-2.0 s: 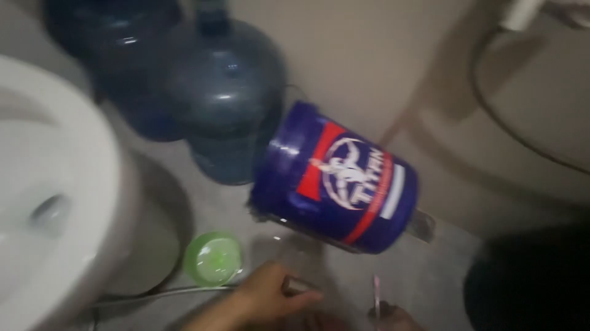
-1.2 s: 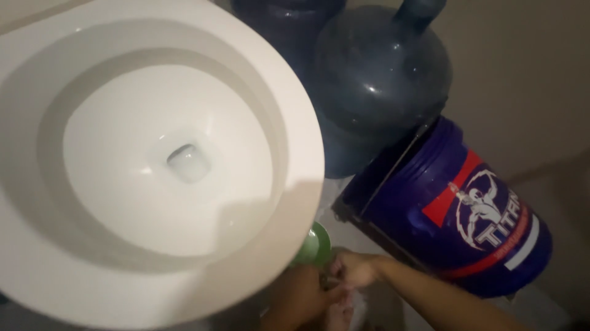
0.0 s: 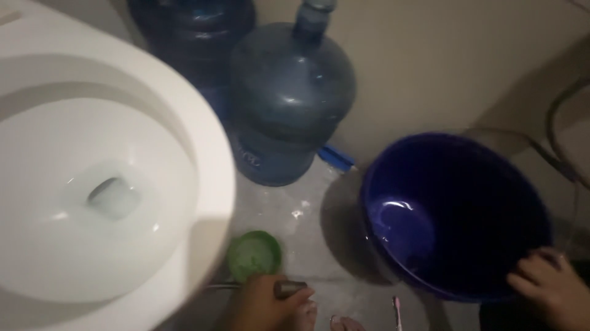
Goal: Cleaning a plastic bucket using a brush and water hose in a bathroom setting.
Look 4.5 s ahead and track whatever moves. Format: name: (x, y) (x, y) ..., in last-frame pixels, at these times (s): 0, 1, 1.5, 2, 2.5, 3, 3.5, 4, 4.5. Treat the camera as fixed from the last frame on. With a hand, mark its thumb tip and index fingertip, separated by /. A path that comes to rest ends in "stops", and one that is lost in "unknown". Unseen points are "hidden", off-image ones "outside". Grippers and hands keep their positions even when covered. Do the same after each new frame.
purple plastic bucket: (455, 217) (457, 231) (457, 231) (457, 231) (472, 265) (466, 269) (401, 258) (388, 217) (394, 211)
metal hose sprayer: (289, 289) (285, 255) (270, 277) (321, 262) (396, 291) outside (383, 182) (431, 253) (436, 234)
blue scrub brush: (336, 159) (336, 159) (333, 176) (371, 281) outside outside outside outside (551, 259)
left hand: (308, 295)/(292, 296) (297, 263)/(286, 256) (264, 273)/(261, 269) (317, 270)/(309, 263) (422, 326)/(431, 312) (483, 329)/(479, 316) (394, 194)/(382, 191) (432, 262)/(419, 254) (436, 244)/(420, 243)
right hand: (524, 292)/(509, 275) (324, 177)/(336, 173) (321, 194)/(331, 194) (317, 275)/(320, 269) outside outside outside (453, 277)/(470, 279) (478, 237)/(475, 245)

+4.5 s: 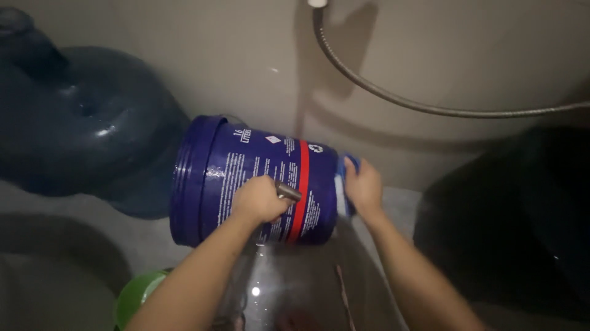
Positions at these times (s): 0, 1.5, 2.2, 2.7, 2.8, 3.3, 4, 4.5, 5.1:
purple plastic bucket: (255, 182) (245, 182) (249, 184) (258, 199) (259, 207) (253, 183) (247, 182) stops
metal hose sprayer: (288, 191) (278, 181) (166, 228) (181, 197) (179, 171) (274, 206) (263, 183) (260, 170) (261, 170)
blue scrub brush: (346, 186) (342, 192) (369, 259) (350, 244) (351, 244) (338, 222) (341, 209) (320, 216) (327, 169)
left hand: (288, 202)/(277, 207) (282, 184)/(284, 191) (193, 225)/(175, 212) (200, 200)/(192, 200) (196, 179)/(190, 178) (272, 217)/(269, 213) (270, 185)/(271, 188) (265, 176)/(263, 188) (265, 176)/(263, 188)
right hand: (347, 166)/(353, 172) (336, 171)/(343, 175) (374, 239)/(351, 240) (371, 222)/(355, 227) (364, 223)/(356, 228) (337, 205)/(342, 206) (341, 187)/(344, 189) (322, 221)/(330, 223) (324, 158)/(332, 159)

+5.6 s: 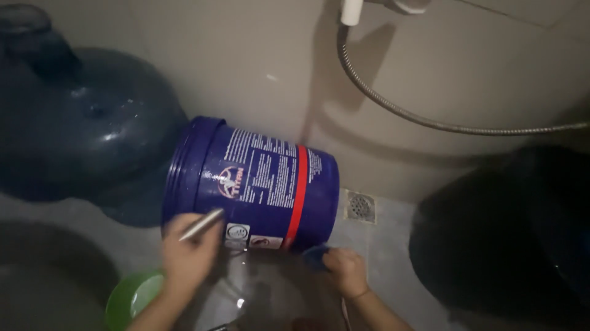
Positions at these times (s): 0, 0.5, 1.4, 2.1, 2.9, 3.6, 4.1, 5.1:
purple plastic bucket: (251, 187) (261, 193) (258, 194) (250, 191) (253, 192) (245, 189) (247, 189) (234, 214)
metal hose sprayer: (202, 225) (183, 222) (282, 224) (271, 189) (259, 186) (262, 182) (264, 181) (267, 202)
blue scrub brush: (316, 258) (360, 246) (351, 223) (328, 210) (344, 193) (272, 132) (341, 182) (340, 227)
left hand: (219, 222)/(209, 217) (202, 218)/(194, 216) (281, 230)/(272, 225) (281, 189)/(283, 192) (268, 185)/(275, 196) (267, 180)/(273, 187) (271, 183)/(276, 188) (273, 209)/(279, 207)
right hand: (320, 264)/(329, 263) (384, 225)/(358, 234) (347, 210)/(353, 211) (322, 207)/(339, 205) (346, 177)/(354, 181) (272, 128)/(289, 132) (334, 166)/(340, 170) (334, 211)/(338, 220)

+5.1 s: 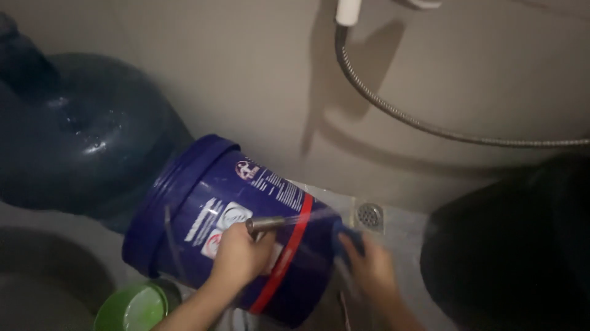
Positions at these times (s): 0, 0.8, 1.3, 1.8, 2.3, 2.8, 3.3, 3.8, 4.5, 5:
purple plastic bucket: (232, 232) (224, 226) (244, 209) (221, 214) (233, 208) (247, 232) (253, 216) (246, 210) (245, 215) (249, 210)
metal hose sprayer: (265, 223) (234, 227) (274, 218) (247, 227) (121, 262) (151, 167) (284, 250) (297, 214) (299, 222) (272, 267)
blue scrub brush: (347, 250) (308, 258) (347, 282) (334, 277) (340, 269) (366, 252) (365, 225) (352, 203) (352, 195) (359, 271)
left hand: (271, 232)/(279, 229) (247, 232)/(243, 256) (284, 223)/(281, 238) (263, 233)/(260, 236) (144, 261)/(129, 260) (173, 180)/(151, 181) (283, 261)/(282, 245) (298, 220)/(302, 210) (300, 230)/(290, 230) (272, 273)/(272, 253)
right hand: (340, 233)/(345, 241) (303, 271)/(321, 269) (339, 285)/(348, 283) (310, 283)/(331, 280) (315, 277)/(344, 270) (328, 267)/(369, 254) (318, 243)/(369, 225) (353, 178)/(358, 182) (354, 166)/(350, 182) (358, 273)/(358, 271)

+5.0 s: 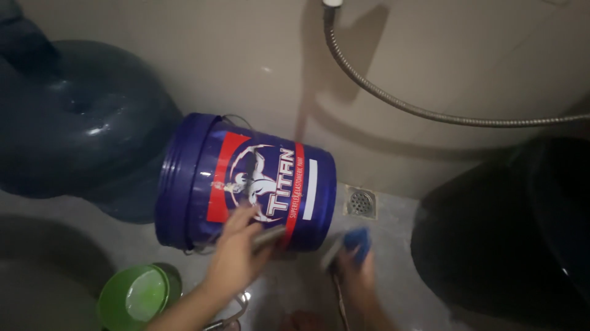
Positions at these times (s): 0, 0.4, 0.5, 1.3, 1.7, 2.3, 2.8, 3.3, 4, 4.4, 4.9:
purple plastic bucket: (246, 186) (247, 186) (249, 188) (272, 213) (275, 202) (274, 191) (273, 191) (269, 190) (269, 190) (274, 195) (273, 201)
metal hose sprayer: (268, 237) (172, 230) (178, 243) (206, 215) (216, 135) (295, 195) (298, 192) (299, 192) (299, 190) (247, 239) (188, 216)
blue scrub brush: (348, 248) (320, 262) (322, 262) (354, 260) (373, 266) (356, 250) (358, 169) (365, 187) (367, 227) (368, 249) (371, 250)
left hand: (268, 242)/(268, 225) (192, 233)/(183, 232) (188, 237)/(179, 236) (222, 219)/(215, 210) (229, 148)/(203, 149) (310, 199)/(289, 212) (311, 198)/(295, 203) (317, 194)/(292, 204) (319, 193)/(296, 202) (258, 239)/(253, 230) (205, 218)/(200, 217)
right hand: (347, 249)/(348, 249) (315, 262)/(326, 260) (318, 259)/(327, 259) (349, 260)/(358, 259) (368, 268)/(378, 271) (356, 237)/(363, 237) (352, 160)/(362, 164) (358, 167)/(369, 170) (364, 250)/(368, 252) (358, 258)/(368, 254) (367, 252)/(376, 246)

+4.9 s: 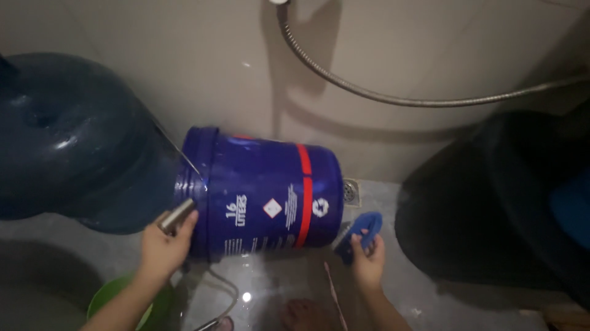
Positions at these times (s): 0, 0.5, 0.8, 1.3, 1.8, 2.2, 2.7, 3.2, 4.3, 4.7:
purple plastic bucket: (259, 195) (245, 194) (238, 187) (236, 182) (223, 174) (222, 175) (226, 181) (231, 183) (226, 183) (226, 183)
metal hose sprayer: (176, 216) (172, 133) (246, 206) (250, 175) (240, 162) (234, 166) (244, 172) (244, 173) (169, 281) (179, 279)
blue scrub brush: (360, 234) (314, 250) (316, 234) (317, 145) (314, 186) (285, 165) (335, 216) (356, 245) (211, 297) (296, 255)
left hand: (193, 216)/(189, 216) (179, 142)/(164, 155) (260, 206)/(244, 213) (266, 170)/(252, 194) (257, 160)/(243, 185) (243, 152)/(237, 190) (247, 156)/(241, 190) (253, 164)/(247, 189) (166, 295)/(164, 292) (179, 292)/(172, 301)
right hand: (355, 236)/(364, 230) (314, 249)/(324, 242) (310, 234)/(320, 228) (312, 133)/(324, 135) (311, 177)/(323, 183) (282, 166)/(295, 164) (334, 207)/(332, 218) (348, 242)/(355, 250) (234, 318)/(223, 303) (290, 251)/(289, 245)

